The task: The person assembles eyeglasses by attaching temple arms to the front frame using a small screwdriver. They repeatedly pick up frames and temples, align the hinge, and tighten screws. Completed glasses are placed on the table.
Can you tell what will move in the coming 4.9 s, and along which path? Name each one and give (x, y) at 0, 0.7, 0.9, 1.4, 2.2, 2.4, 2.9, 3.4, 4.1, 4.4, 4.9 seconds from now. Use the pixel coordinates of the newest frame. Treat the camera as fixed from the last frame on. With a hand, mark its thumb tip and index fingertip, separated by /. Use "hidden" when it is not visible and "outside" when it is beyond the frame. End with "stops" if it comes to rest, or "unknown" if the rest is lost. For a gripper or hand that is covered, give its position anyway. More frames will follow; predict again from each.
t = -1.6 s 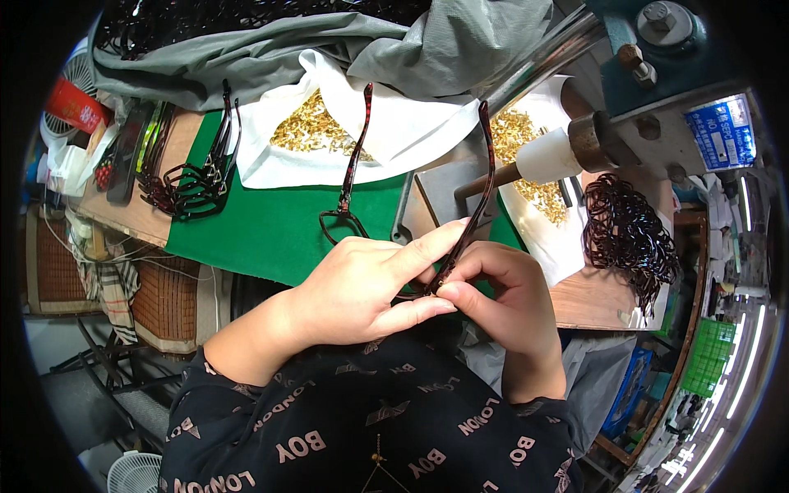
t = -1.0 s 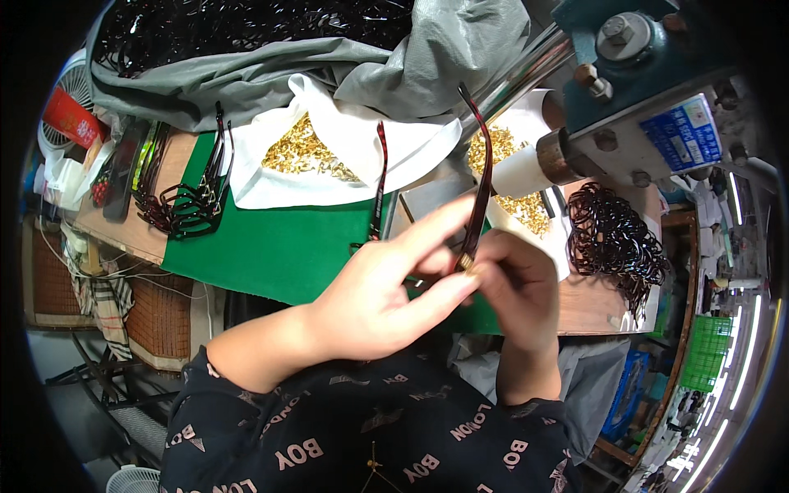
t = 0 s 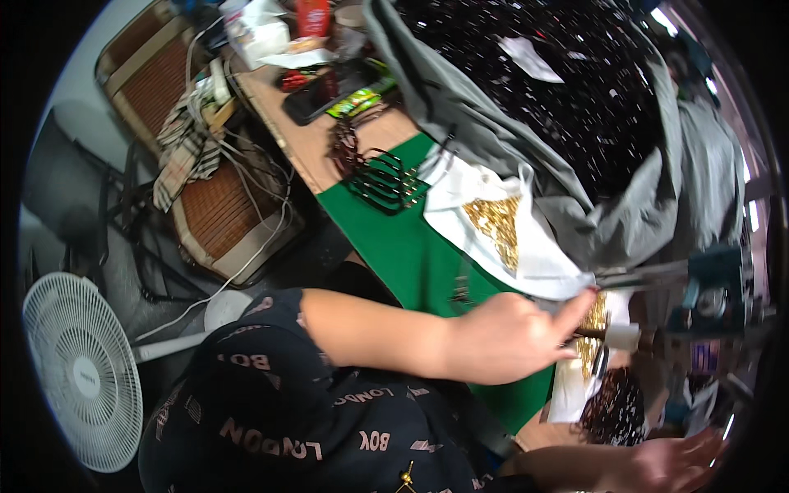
dark red tortoiseshell eyeglass frame: (461, 281) (402, 181) hidden hidden hidden hidden hidden hidden hidden hidden hidden
stack of dark eyeglass frames: (380, 175) (385, 171) (394, 187) (524, 456) hidden hidden hidden hidden hidden hidden hidden
dark red tortoiseshell eyeglass frame: hidden hidden hidden hidden hidden hidden (538, 66) (331, 176) (485, 259) (507, 291) (528, 303)
small gold hinge ornament: hidden hidden hidden hidden hidden hidden hidden hidden (532, 289) (542, 314) (550, 327)
left hand: (563, 356)/(580, 288) (388, 194)/(411, 169) (380, 201)/(422, 186) (499, 465)/(606, 457) (524, 201)/(538, 184) (580, 93)/(578, 72) (526, 50)/(547, 59) (317, 126)/(340, 87) (504, 302)/(532, 257) (520, 338)/(554, 288) (534, 345)/(563, 307)

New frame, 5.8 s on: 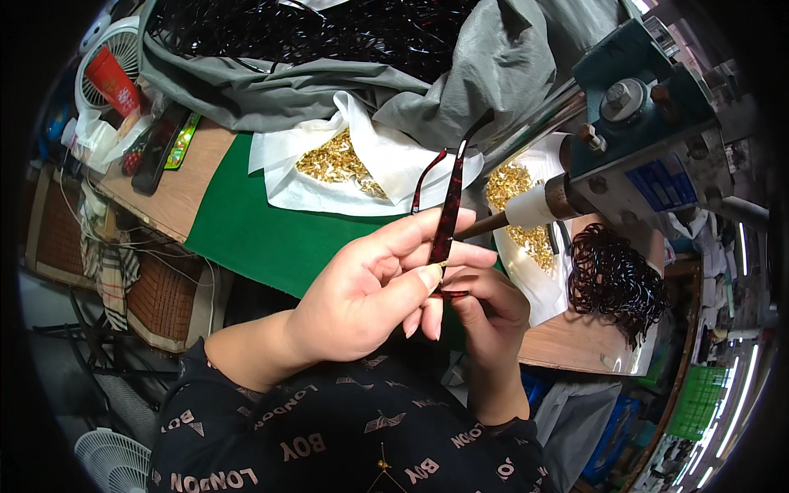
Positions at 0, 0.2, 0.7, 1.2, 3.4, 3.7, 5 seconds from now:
dark red tortoiseshell eyeglass frame: (434, 256) (455, 246) (529, 213) (499, 197) (508, 237) (510, 220) (206, 217)
metal press lever: (747, 208) (747, 208) (747, 208) (744, 229) (761, 219) hidden hidden
small gold hinge ornament: (440, 270) (468, 256) hidden hidden hidden hidden hidden
left hand: (435, 273)/(461, 210) (473, 280)/(486, 194) (547, 243)/(539, 149) (500, 204)/(509, 170) (545, 258)/(534, 178) (550, 247)/(554, 185) (143, 85)/(151, 50)
right hand: (449, 295)/(445, 286) (481, 281)/(471, 272) unknown

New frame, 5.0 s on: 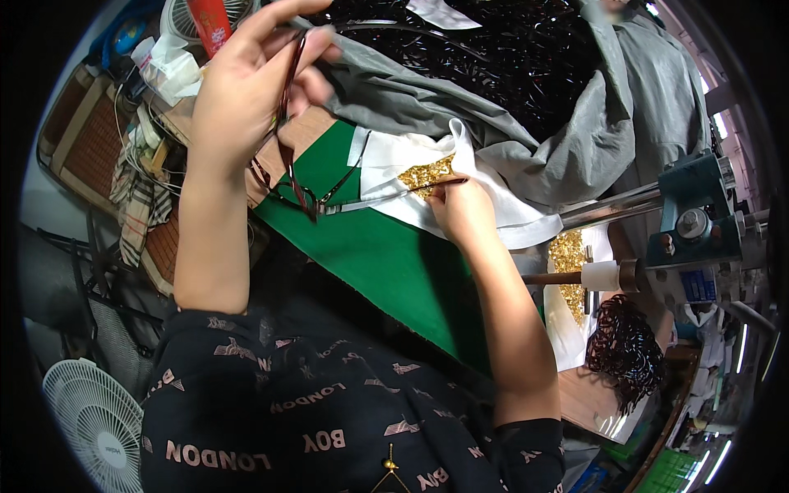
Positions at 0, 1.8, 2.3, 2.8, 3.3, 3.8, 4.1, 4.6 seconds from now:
dark red tortoiseshell eyeglass frame: (298, 173) (555, 282) (585, 275) (565, 258) (423, 271) (408, 252) (429, 263) (490, 292)
small gold hinge ornament: hidden hidden hidden hidden hidden hidden (581, 296) (525, 318)
left hand: (311, 31)/outside (601, 324)/(612, 243) (618, 299)/(631, 266) (574, 254)/(587, 227) (440, 237)/(433, 173) (430, 304)/(462, 266) (445, 317)/(483, 268) (501, 336)/(542, 273)
right hand: (434, 197)/(442, 196) (589, 311)/(594, 298) unknown

